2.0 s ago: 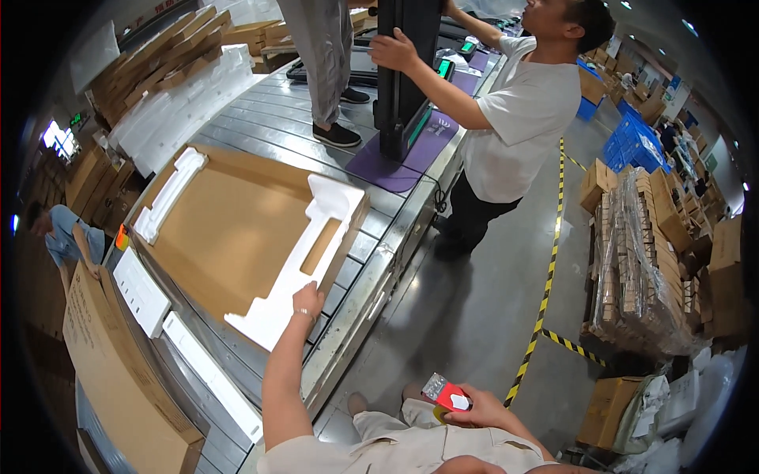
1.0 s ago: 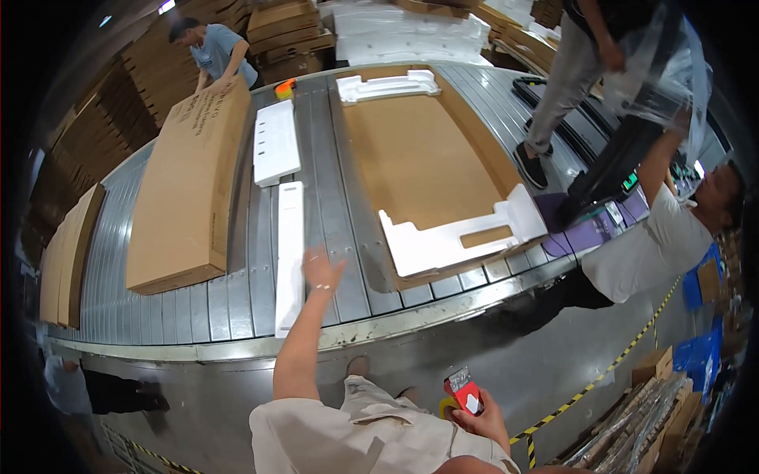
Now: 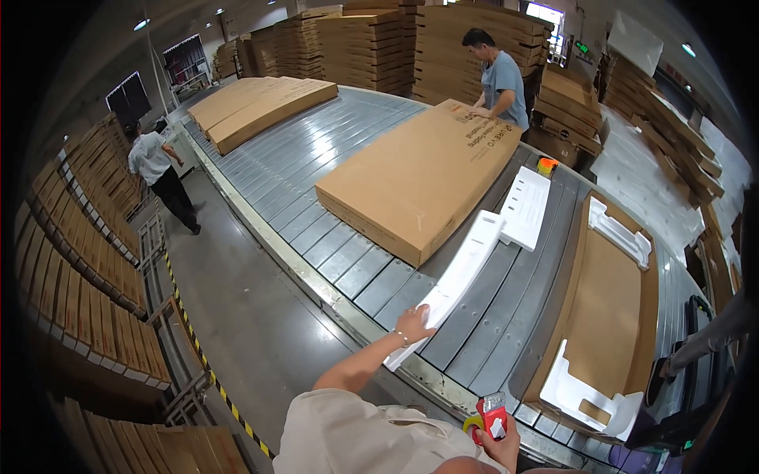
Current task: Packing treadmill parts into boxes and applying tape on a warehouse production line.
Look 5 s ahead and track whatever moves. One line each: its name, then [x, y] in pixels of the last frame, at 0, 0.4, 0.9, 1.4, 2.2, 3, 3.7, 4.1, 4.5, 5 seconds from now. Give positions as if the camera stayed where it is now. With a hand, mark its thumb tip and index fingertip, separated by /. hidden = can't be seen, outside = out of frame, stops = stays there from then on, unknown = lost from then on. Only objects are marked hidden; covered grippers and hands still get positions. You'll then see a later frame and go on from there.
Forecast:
red tape dispenser with yellow tape roll: [490, 419] [490, 437] outside outside outside outside [397, 416] [384, 415] stops
long white foam strip: [457, 282] [417, 268] [504, 282] [506, 292] [492, 307] [463, 306] [425, 273] [407, 279] [401, 287] [408, 299]
left hand: [433, 332]/[427, 305] [416, 305]/[408, 291] [495, 327]/[490, 309] [491, 337]/[488, 321] [482, 341]/[480, 325] [441, 349]/[443, 326] [402, 314]/[403, 296] [389, 319]/[389, 303] [384, 324]/[384, 309] [389, 334]/[391, 318]
right hand: [478, 432]/[499, 415] [472, 451]/[500, 436] outside outside outside outside [376, 431]/[415, 418] [366, 430]/[402, 415] stops

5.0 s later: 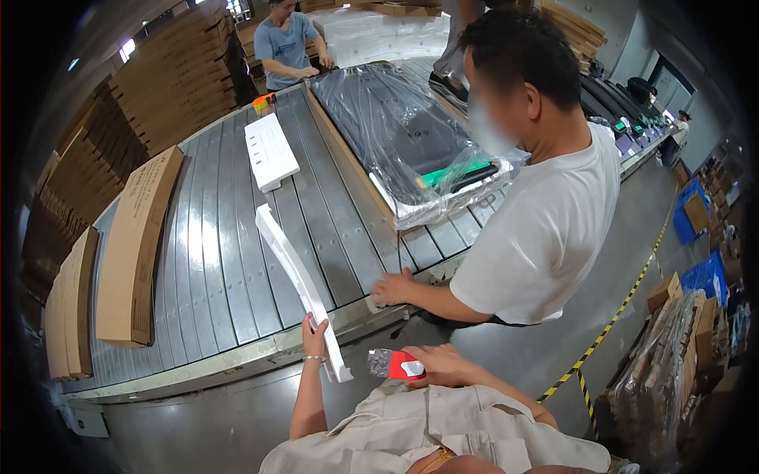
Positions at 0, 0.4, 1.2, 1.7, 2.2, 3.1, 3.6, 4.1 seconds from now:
red tape dispenser with yellow tape roll: [397, 365] [404, 375] [428, 397] [360, 363] [345, 337] [381, 317] [409, 313] [444, 270]
long white foam strip: [302, 288] [306, 291] [339, 278] [288, 274] [296, 252] [313, 188] [326, 190] [379, 148]
left hand: [324, 322]/[311, 313] [326, 325]/[313, 316] [354, 325]/[340, 310] [303, 314]/[289, 304] [302, 288]/[291, 278] [320, 234]/[310, 221] [325, 238]/[309, 217] [358, 190]/[350, 165]
right hand: [411, 386]/[407, 348] [416, 396]/[412, 359] [434, 418]/[440, 385] [368, 383]/[368, 349] [351, 357]/[356, 324] [387, 338]/[392, 303] [421, 331]/[414, 296] [453, 285]/[450, 257]

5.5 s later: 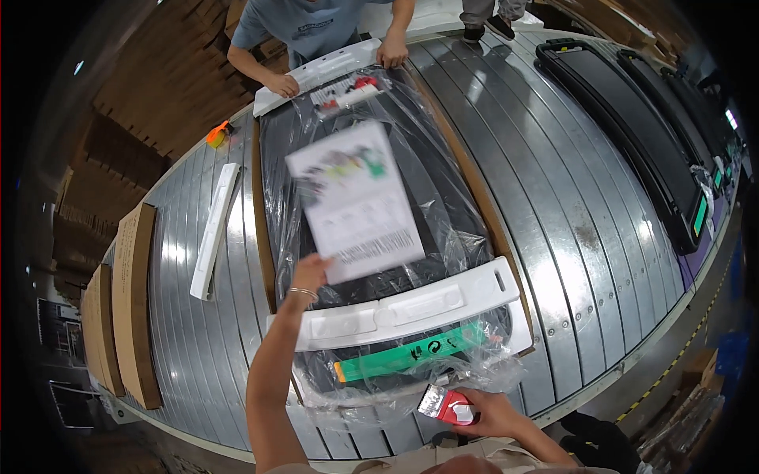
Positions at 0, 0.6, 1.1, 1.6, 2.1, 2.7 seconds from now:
red tape dispenser with yellow tape roll: [448, 406] [464, 408] [471, 402] [512, 346] [478, 223] [473, 214]
long white foam strip: [397, 316] [396, 315] [360, 241] [388, 272] [376, 279] [376, 281]
white printed manual: [355, 201] [378, 242] stops
left hand: [329, 259]/[331, 260] [359, 298]/[336, 286] [354, 279]/[357, 238] [384, 300]/[391, 270] [379, 291]/[368, 260] [322, 304]/[296, 291]
right hand: [454, 433]/[456, 394] [471, 435]/[473, 391] [480, 428]/[480, 385] [521, 369]/[508, 328] [486, 199]/[475, 204] [479, 191]/[474, 197]

